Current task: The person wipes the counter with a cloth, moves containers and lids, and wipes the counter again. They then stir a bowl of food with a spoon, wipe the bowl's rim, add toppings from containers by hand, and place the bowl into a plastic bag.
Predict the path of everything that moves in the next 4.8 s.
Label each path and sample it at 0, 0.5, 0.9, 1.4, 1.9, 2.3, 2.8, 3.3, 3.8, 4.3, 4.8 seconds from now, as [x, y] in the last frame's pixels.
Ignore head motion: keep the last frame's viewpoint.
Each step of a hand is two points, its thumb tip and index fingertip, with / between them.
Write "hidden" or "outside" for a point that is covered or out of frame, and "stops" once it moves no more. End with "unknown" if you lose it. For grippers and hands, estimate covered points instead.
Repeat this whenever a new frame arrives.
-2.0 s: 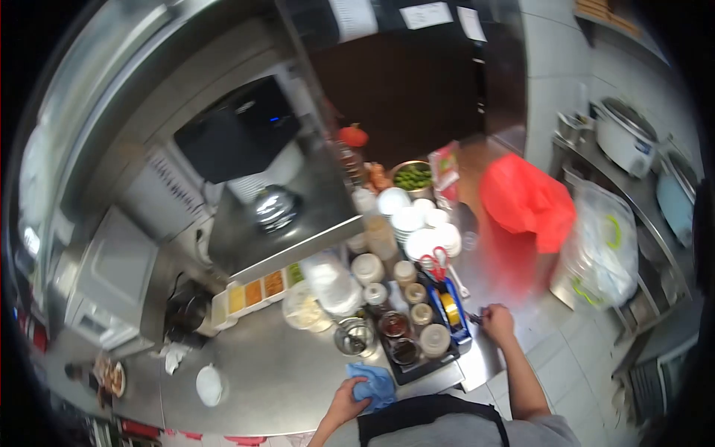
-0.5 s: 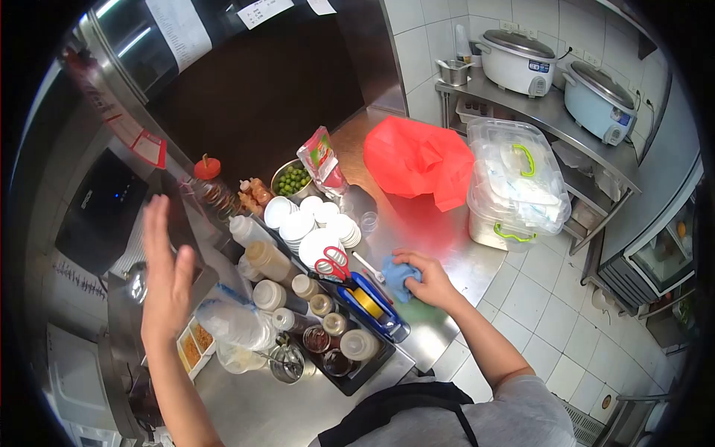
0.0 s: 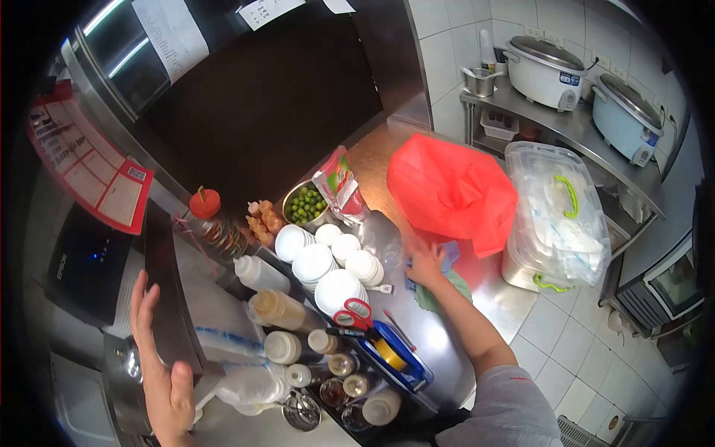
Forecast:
blue cloth: [444, 259] [410, 268] [410, 268] [451, 246] [484, 271] [544, 375] [498, 342] [491, 272] [466, 333] [460, 321] [462, 347]
green cloth: [438, 295] [428, 289] [428, 289] [465, 277] [485, 313] [476, 346] [464, 384] [457, 274] [434, 358] [456, 363] [472, 375]
clear plastic cups: [382, 239] [373, 232] [368, 224] [378, 234] stops
left hand: [186, 364]/[153, 287] [172, 360]/[145, 296] [192, 353]/[161, 283] [192, 357]/[163, 289] [187, 353]/[159, 297] [194, 361]/[155, 313] [190, 359]/[153, 315] [204, 357]/[162, 297] [202, 355]/[163, 301] [197, 352]/[165, 303] outside
right hand: [407, 267]/[403, 246] [381, 247]/[377, 227] [368, 235]/[370, 209] [425, 266]/[426, 256] [456, 282]/[466, 269] [543, 356]/[548, 350] [460, 348]/[474, 324] [455, 242]/[469, 227] [440, 362]/[436, 338] [456, 354]/[443, 353] [476, 369]/[465, 360]

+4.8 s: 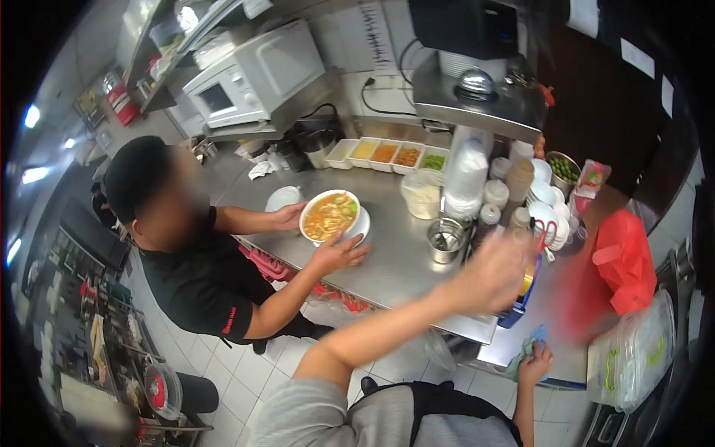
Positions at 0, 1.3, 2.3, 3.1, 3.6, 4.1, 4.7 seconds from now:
blue cloth: [532, 343] [407, 283] stops
green cloth: [517, 362] [381, 283] stops
metal spoon: hidden [440, 203] [430, 210] [309, 203] [309, 208] [335, 201] [438, 223]
left hand: [511, 281]/[520, 265] [309, 313]/[311, 304] [295, 234]/[297, 233] [289, 234]/[290, 233] [289, 234]/[291, 233] [289, 233]/[291, 233] [298, 230]/[301, 215]
right hand: [528, 359]/[532, 345] [433, 219]/[444, 221] [443, 205]/[445, 209] [319, 192]/[321, 196] [320, 195]/[321, 199] [354, 185]/[353, 188] [441, 221]/[451, 222]

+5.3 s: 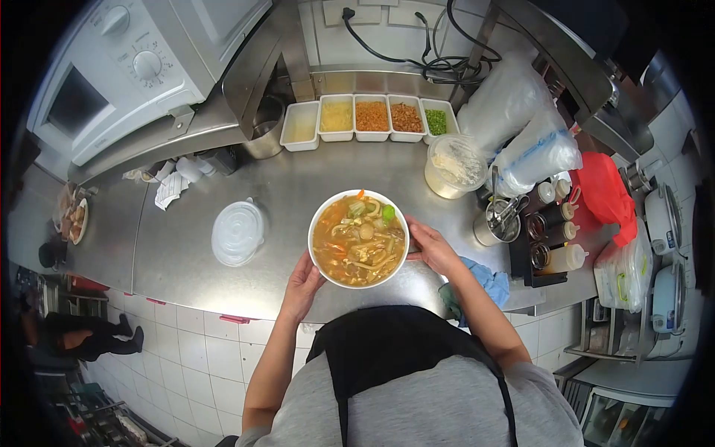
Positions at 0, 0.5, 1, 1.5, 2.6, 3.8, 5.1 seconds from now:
blue cloth: [487, 284] [487, 284] [487, 284] [487, 284] [487, 284] [487, 284] [470, 258]
metal spoon: hidden hidden [493, 185] [519, 208] [398, 216] [408, 242] hidden
left hand: [317, 266]/[315, 245] [322, 266]/[321, 246] [298, 264]/[298, 257] [297, 266]/[299, 260] [299, 269]/[301, 263] [298, 269]/[302, 266] [313, 249]/[312, 228]
right hand: [416, 226]/[404, 221] [416, 231]/[406, 224] [495, 195]/[497, 192] [535, 221]/[535, 219] [427, 260]/[416, 234] [432, 268]/[419, 247] [471, 239]/[473, 232]

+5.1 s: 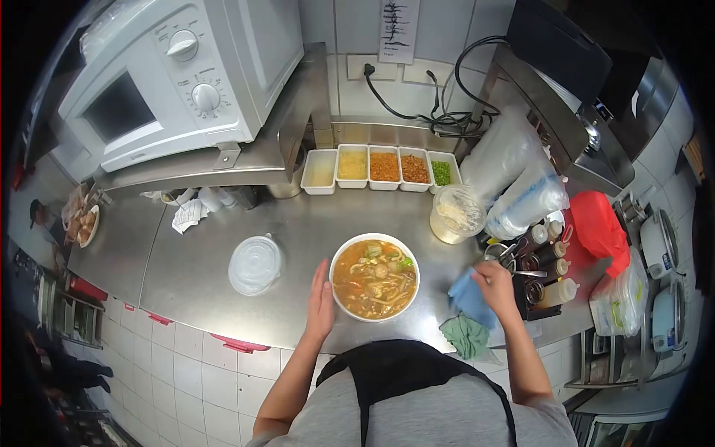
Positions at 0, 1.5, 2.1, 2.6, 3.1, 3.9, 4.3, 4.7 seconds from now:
blue cloth: [469, 295] [373, 227] [421, 298] [370, 329] [301, 286] [446, 309] [457, 294] [457, 294]
left hand: [332, 283]/[330, 265] [331, 271]/[330, 280] [332, 270]/[330, 278] [333, 317]/[332, 309] [292, 276]/[299, 282] [442, 315]/[445, 291] [295, 284]/[295, 275] [299, 292]/[303, 287]
right hand: [471, 278]/[473, 272] [387, 239]/[389, 237] [413, 295]/[417, 298] [379, 324]/[371, 322] [436, 313]/[433, 300] [457, 319]/[452, 277] [449, 241]/[441, 222] [426, 172]/[419, 169]

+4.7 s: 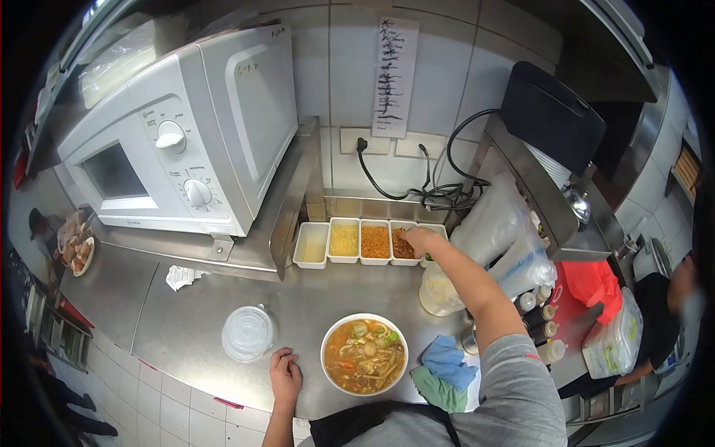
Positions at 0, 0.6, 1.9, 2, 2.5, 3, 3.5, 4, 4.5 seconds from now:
right hand: [416, 248]/[409, 244] [410, 242]/[406, 237] [389, 294]/[379, 289] [417, 250]/[410, 246] [427, 241]/[426, 242] [422, 247]/[419, 245] [366, 352]/[363, 349] [362, 343]/[361, 338] [368, 363]/[363, 354]

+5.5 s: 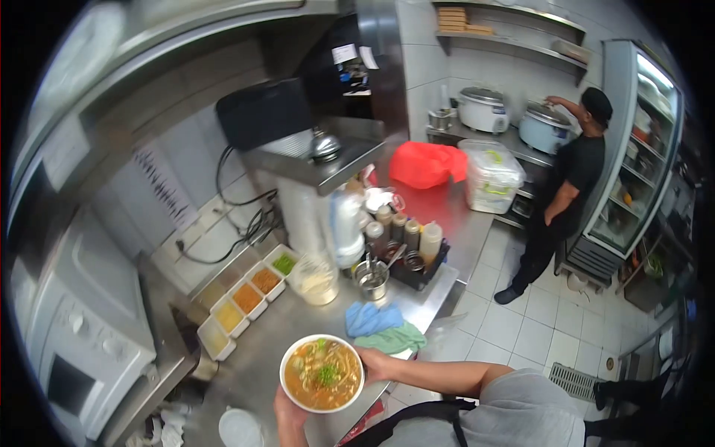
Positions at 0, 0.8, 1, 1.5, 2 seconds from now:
white bowl of noodle soup: [322, 373] [513, 268] [506, 252] [478, 228] [461, 219]
white plate: hidden [538, 275] [530, 259] [504, 245] [482, 234]
left hand: [286, 383]/[298, 373] [484, 268]/[493, 264] [481, 250]/[489, 247] [455, 231]/[461, 225] [468, 237]/[454, 242]
right hand: [347, 346]/[336, 358] [533, 249]/[523, 257] [525, 237]/[516, 244] [491, 215]/[484, 225] [481, 212]/[475, 215]

